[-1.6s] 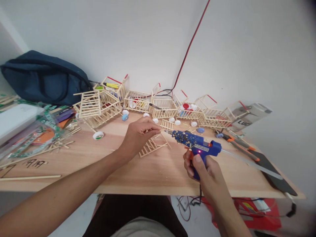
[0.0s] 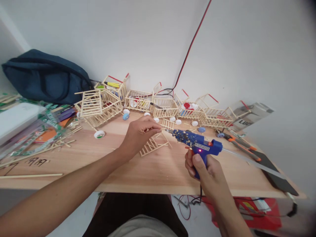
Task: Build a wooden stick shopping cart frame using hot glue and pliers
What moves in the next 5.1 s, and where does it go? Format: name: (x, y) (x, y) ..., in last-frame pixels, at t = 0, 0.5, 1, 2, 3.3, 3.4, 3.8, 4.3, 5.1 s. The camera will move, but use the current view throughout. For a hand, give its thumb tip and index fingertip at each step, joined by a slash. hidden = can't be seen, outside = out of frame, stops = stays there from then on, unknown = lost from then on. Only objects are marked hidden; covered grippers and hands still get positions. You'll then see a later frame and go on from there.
blue hot glue gun: (199, 145) (200, 145) (204, 144) (200, 142) (214, 141) (225, 143) (237, 160) stops
short wooden stick: (163, 128) (163, 129) (164, 129) (164, 127) (147, 112) (145, 109) (156, 123) (160, 128) (163, 130)
left hand: (162, 130)/(163, 131) (162, 130)/(164, 131) (162, 131)/(163, 131) (162, 129)/(165, 132) (150, 112)/(148, 114) (146, 110)/(145, 110) (159, 125)/(156, 127) (163, 130)/(160, 129) (166, 133)/(162, 132)
right hand: (194, 153)/(191, 164) (194, 153)/(190, 164) (195, 153)/(191, 162) (193, 151)/(189, 159) (212, 152)/(218, 135) (222, 153)/(229, 139) (236, 167)/(240, 163) (237, 167)/(241, 161) (247, 158)/(249, 154)

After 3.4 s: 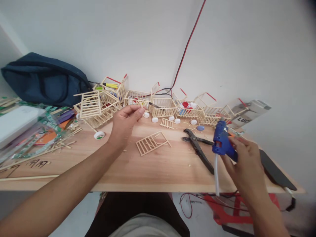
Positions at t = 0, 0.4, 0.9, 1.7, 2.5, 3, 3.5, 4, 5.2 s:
blue hot glue gun: (223, 141) (236, 157) stops
short wooden stick: (143, 109) (155, 122) (159, 128) (162, 129) (164, 132) (174, 125) (164, 134) (158, 135) (158, 135)
left hand: (145, 110)/(144, 110) (158, 124)/(155, 126) (162, 129)/(159, 129) (165, 132)/(161, 131) (166, 134)/(165, 133) (152, 130)/(155, 133) (152, 134)/(153, 135) (154, 133)/(157, 130) (155, 135)/(155, 133)
right hand: (221, 150)/(227, 136) (235, 164)/(239, 160) (236, 164)/(239, 158) (245, 155)/(247, 151) (164, 137)/(163, 136) (175, 128)/(175, 129) (167, 136)/(166, 138) (162, 136)/(162, 138) (163, 135)/(163, 137)

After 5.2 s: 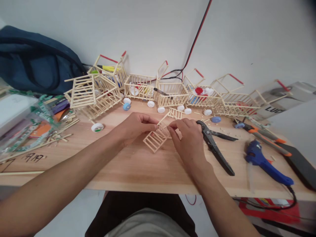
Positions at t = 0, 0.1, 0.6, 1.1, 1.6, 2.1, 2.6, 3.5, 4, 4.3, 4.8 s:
left hand: (161, 128)/(161, 126) (161, 128)/(161, 127) (162, 129)/(161, 127) (162, 129)/(162, 127) (162, 130)/(162, 128) (162, 130)/(162, 128) (162, 130)/(162, 128) (164, 128)/(162, 124) (164, 129)/(165, 118) (164, 129)/(165, 119) (162, 131)/(162, 121)

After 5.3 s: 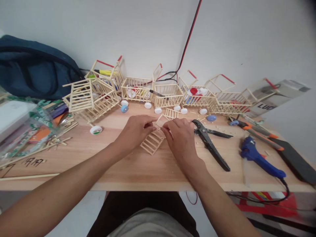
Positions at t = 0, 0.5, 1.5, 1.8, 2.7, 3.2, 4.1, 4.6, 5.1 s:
left hand: (155, 128)/(159, 125) (156, 128)/(161, 121) (158, 127)/(161, 120) (157, 126)/(162, 125) (157, 127)/(161, 117) stops

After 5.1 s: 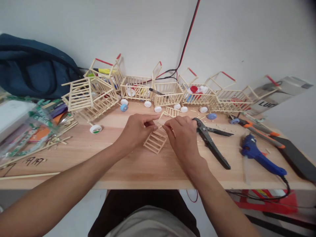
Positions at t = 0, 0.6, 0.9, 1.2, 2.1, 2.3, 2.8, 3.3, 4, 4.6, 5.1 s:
left hand: (157, 127)/(162, 117) (157, 126)/(162, 117) (157, 126)/(162, 118) (157, 126)/(162, 117) (157, 127)/(161, 117) (157, 126)/(161, 117) (157, 127)/(161, 116) (156, 127)/(161, 117) (156, 127)/(161, 118) (156, 127)/(161, 122) (156, 127)/(161, 123)

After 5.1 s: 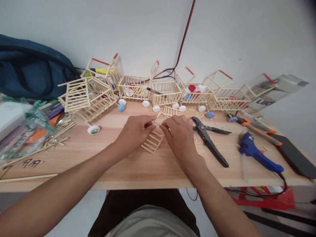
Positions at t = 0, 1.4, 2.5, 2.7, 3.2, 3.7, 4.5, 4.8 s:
ladder-like wooden stick panel: (155, 134) (154, 134) (153, 132) (148, 134) (147, 133) stops
left hand: (155, 127)/(159, 123) (154, 125)/(156, 123) (155, 117)/(153, 120) (154, 117)/(153, 121) (155, 116)/(154, 118) (152, 115)/(151, 114) stops
right hand: (162, 125)/(164, 128) (161, 124)/(163, 127) (158, 121)/(162, 124) (158, 120)/(160, 123) (154, 122)/(157, 124) (152, 122)/(154, 124) stops

